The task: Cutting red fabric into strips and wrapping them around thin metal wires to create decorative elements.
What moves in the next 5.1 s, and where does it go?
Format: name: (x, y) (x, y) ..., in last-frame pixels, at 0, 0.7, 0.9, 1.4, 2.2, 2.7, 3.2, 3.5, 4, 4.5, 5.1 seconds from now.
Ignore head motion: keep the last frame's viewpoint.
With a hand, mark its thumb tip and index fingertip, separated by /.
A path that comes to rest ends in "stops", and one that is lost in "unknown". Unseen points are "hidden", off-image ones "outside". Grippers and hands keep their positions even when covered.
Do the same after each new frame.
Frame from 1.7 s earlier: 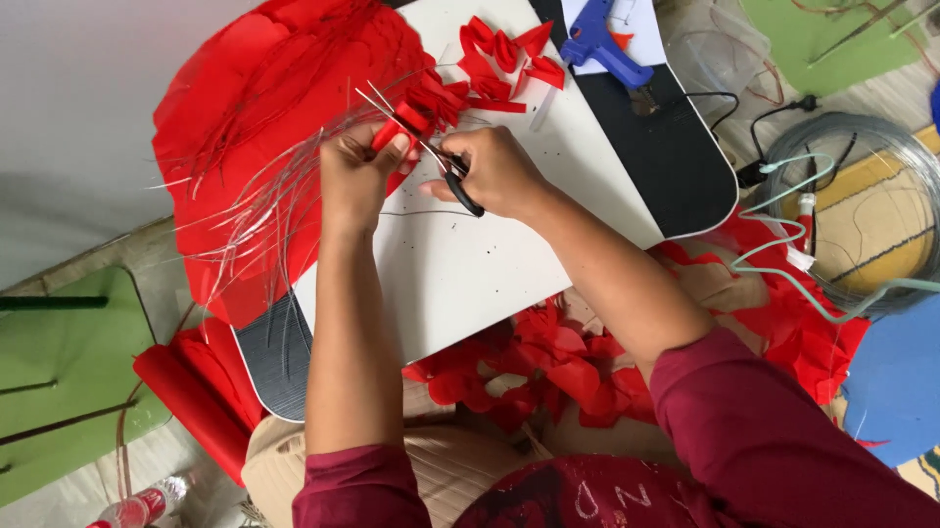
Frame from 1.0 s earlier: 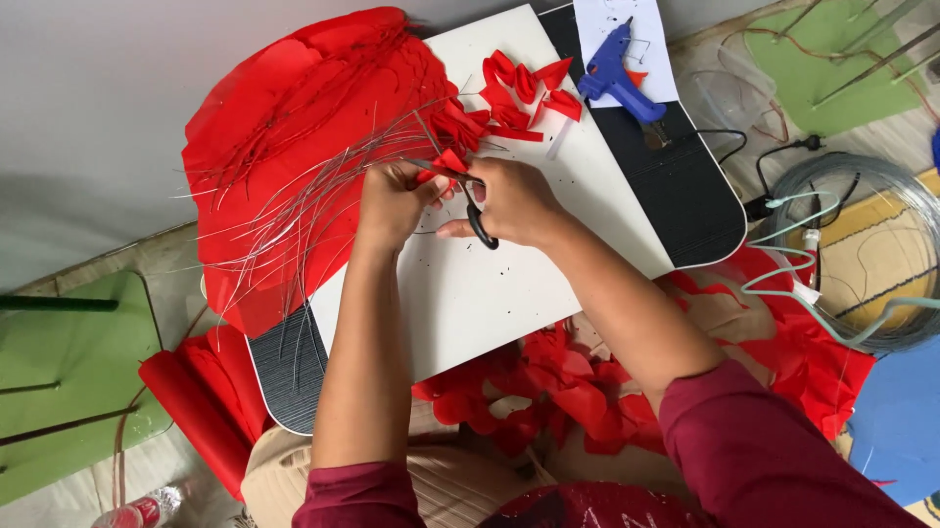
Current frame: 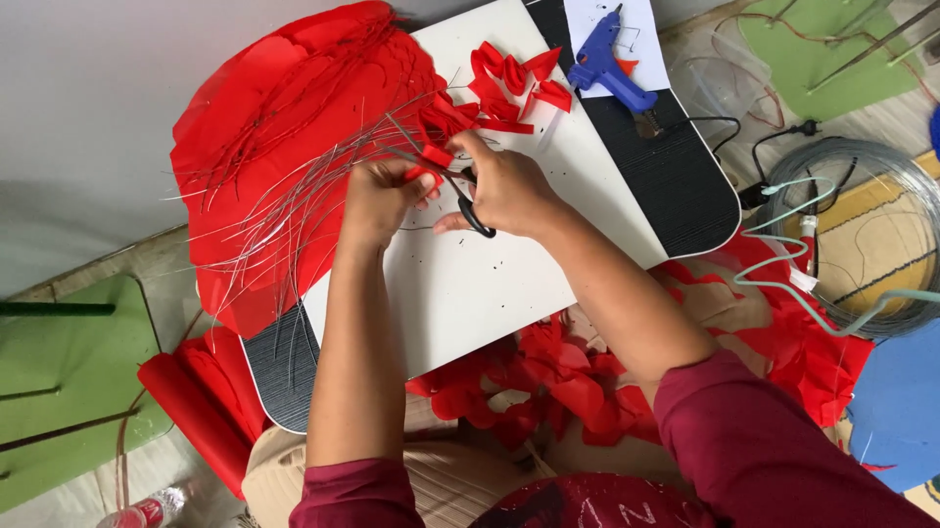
black-handled scissors: (445, 175) (444, 182) (443, 184) (489, 130) (478, 118) (489, 127) (482, 156) (488, 142) (492, 119) (506, 117) (455, 166)
small folded red fabric strip: (426, 166) (427, 179) (425, 182) (435, 180) (456, 174) (436, 154) (456, 184) (443, 153) (455, 153) (463, 150) (406, 125)
left hand: (431, 183)/(434, 177) (430, 193)/(430, 188) (427, 194)/(428, 185) (443, 183)/(446, 181) (458, 184)/(451, 191) (433, 167)/(436, 157) (447, 170)/(465, 197) (438, 165)/(440, 158) (454, 162)/(453, 153) (466, 157)/(462, 150) (400, 130)/(395, 121)
right hand: (443, 232)/(453, 155) (439, 244)/(441, 144) (438, 248)/(441, 142) (445, 184)/(462, 99) (461, 164)/(465, 102) (454, 181)/(462, 113) (462, 183)/(462, 150) (477, 172)/(474, 106) (463, 165)/(468, 122) (472, 153)/(477, 109) (436, 214)/(445, 179)

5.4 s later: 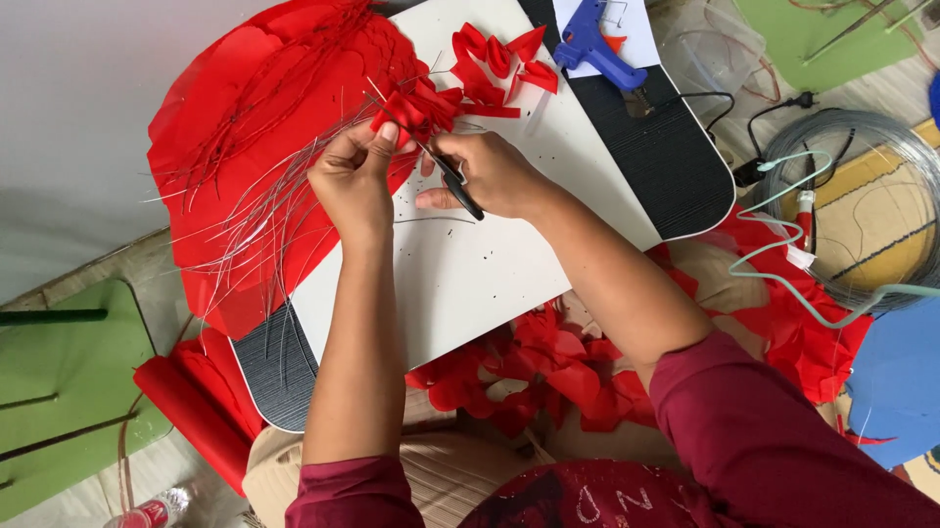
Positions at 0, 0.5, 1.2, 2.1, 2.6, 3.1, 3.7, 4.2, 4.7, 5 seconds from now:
small folded red fabric strip: (394, 120) (389, 126) (385, 121) (389, 116) (396, 128) (409, 137) (411, 137) (416, 148) (415, 152) (400, 151)
left hand: (393, 124)/(388, 121) (383, 129)/(383, 128) (382, 133)/(387, 140) (389, 127)/(381, 123) (393, 131)/(394, 134) (397, 147)/(398, 149) (403, 140)/(400, 141) (417, 151)/(414, 150) (418, 157)/(414, 154) (406, 151)/(401, 147)
right hand: (421, 205)/(429, 178) (420, 206)/(429, 184) (417, 192)/(439, 172) (421, 194)/(440, 177) (408, 204)/(428, 172) (415, 213)/(435, 177) (416, 211)/(439, 152) (419, 212)/(439, 158) (418, 213)/(439, 160) (419, 202)/(442, 171)

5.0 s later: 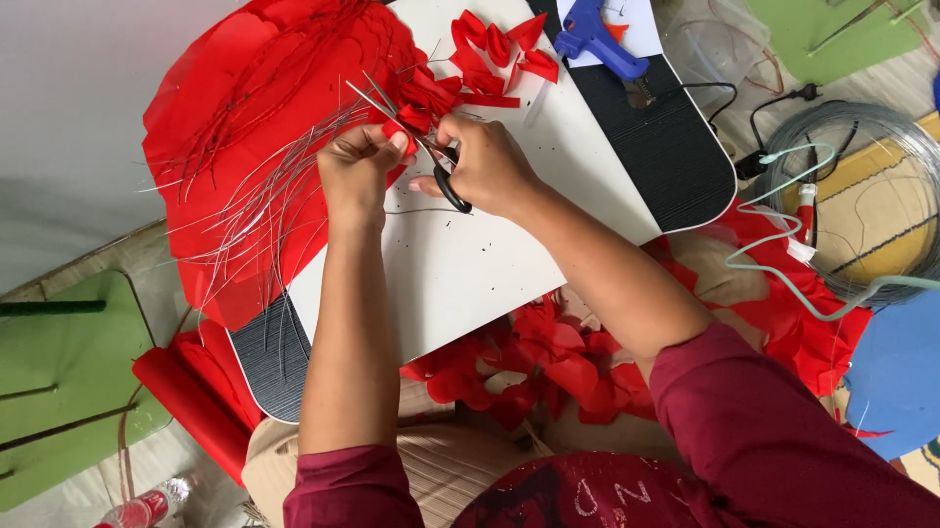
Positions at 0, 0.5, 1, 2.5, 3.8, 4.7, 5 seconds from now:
black-handled scissors: (423, 144) (425, 144) (426, 149) (431, 198) stops
small folded red fabric strip: (399, 138) (400, 141) (402, 150) (300, 104) (316, 111) (326, 115) (368, 111)
tangle of red fabric trimmings: (501, 48) (501, 48) (501, 48) (501, 48) (448, 51) (460, 31) (534, 12)
left hand: (405, 137)/(400, 133) (407, 139)/(403, 137) (408, 147)/(403, 146) (308, 120)/(288, 91) (321, 126)/(315, 98) (330, 130)/(324, 102) (367, 129)/(326, 81)
right hand: (418, 190)/(442, 158) (418, 192)/(443, 159) (417, 196)/(442, 166) outside (455, 77)/(453, 22) (473, 57)/(464, 7) (417, 42)/(410, 7)

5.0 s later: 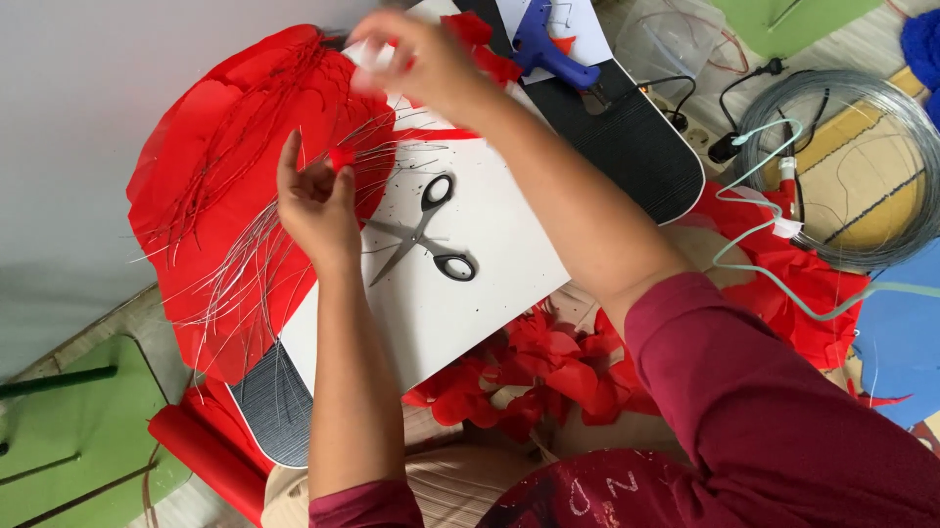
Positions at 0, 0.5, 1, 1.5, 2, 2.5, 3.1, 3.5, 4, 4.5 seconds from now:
tangle of red fabric trimmings: (477, 47) (419, 72) hidden hidden hidden hidden hidden hidden hidden hidden
long ragged red fabric offcut: (529, 373) (529, 373) (529, 373) (544, 342) (498, 379) (421, 416) (468, 373) (486, 366) (430, 378) (430, 378)
scalloped red fabric piece: hidden hidden hidden hidden hidden (603, 373) (603, 373) (603, 373) (568, 351) (557, 295)
left hand: (341, 174)/(295, 136) (314, 156)/(295, 135) (459, 408)/(445, 372) (449, 384)/(431, 379) (362, 432)/(360, 430) unknown
right hand: (374, 87)/(361, 57) (424, 75)/(414, 56) (521, 331)/(540, 322) (596, 278)/(597, 267) (556, 345)/(541, 309) (612, 299)/(610, 288) (598, 223)/(591, 184) (557, 306)/(534, 264) (571, 318)/(560, 301) (615, 211)/(609, 199)

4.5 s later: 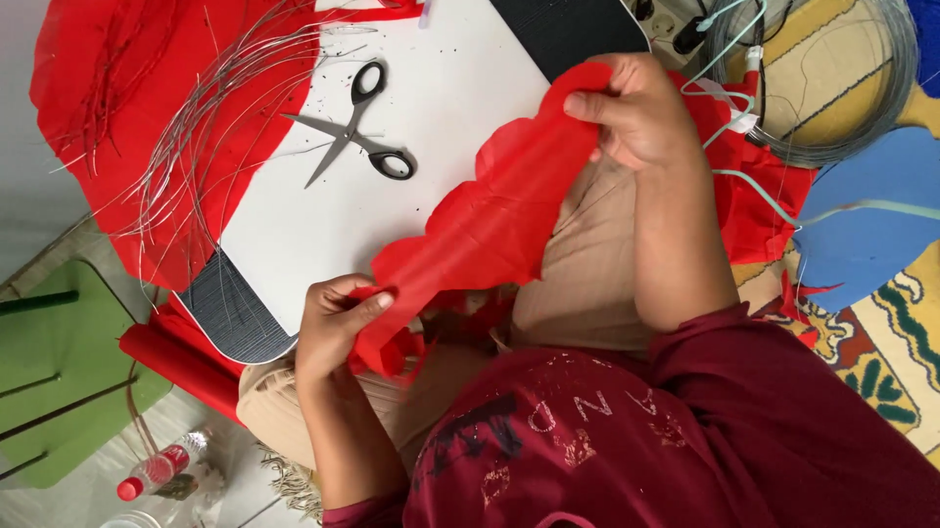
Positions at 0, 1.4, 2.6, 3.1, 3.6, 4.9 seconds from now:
black-handled scissors: (350, 133) (350, 133) (371, 121) (405, 114) (428, 327) (389, 333)
scalloped red fabric piece: (492, 213) (440, 128) (425, 206) (422, 202) (430, 192) (427, 200)
left hand: (388, 301)/(389, 291) (315, 277)/(304, 267) (291, 306)/(293, 261) (291, 259)/(287, 259) (311, 260)/(301, 263) (316, 307)/(286, 255)
right hand: (570, 112)/(566, 97) outside (425, 108)/(387, 89) (459, 133)/(417, 107) (457, 361)/(432, 335) (381, 379)/(382, 341)

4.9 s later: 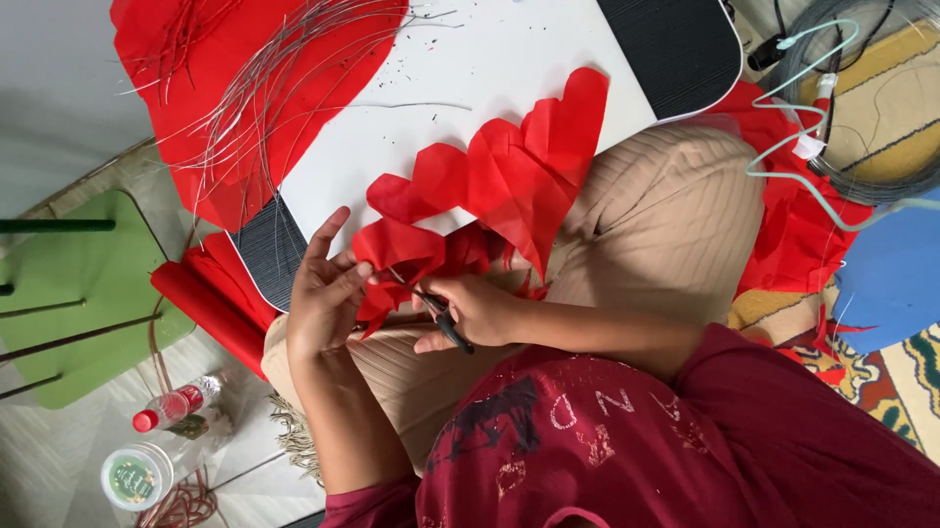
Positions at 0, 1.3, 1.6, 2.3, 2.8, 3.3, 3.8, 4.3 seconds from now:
black-handled scissors: (432, 305) (413, 287) (416, 303) (566, 147) (642, 156) (561, 272) (545, 307) (540, 293)
scalloped red fabric piece: (496, 176) (503, 176) (505, 175) (507, 166) (411, 98) (403, 112) (404, 120) (412, 127)
left hand: (367, 269)/(341, 212) (383, 285)/(328, 213) (339, 275)/(290, 216) (462, 190)/(442, 127) (389, 135)/(395, 116) (410, 167)/(343, 132) (467, 249)/(465, 255) (496, 252)/(488, 245)
right hand: (419, 350)/(423, 313) (414, 334)/(438, 300) (424, 355)/(434, 314) (551, 178)/(570, 131) (576, 194)/(594, 152) (549, 317)/(557, 289) (537, 350)/(547, 323) (521, 317)/(526, 294)

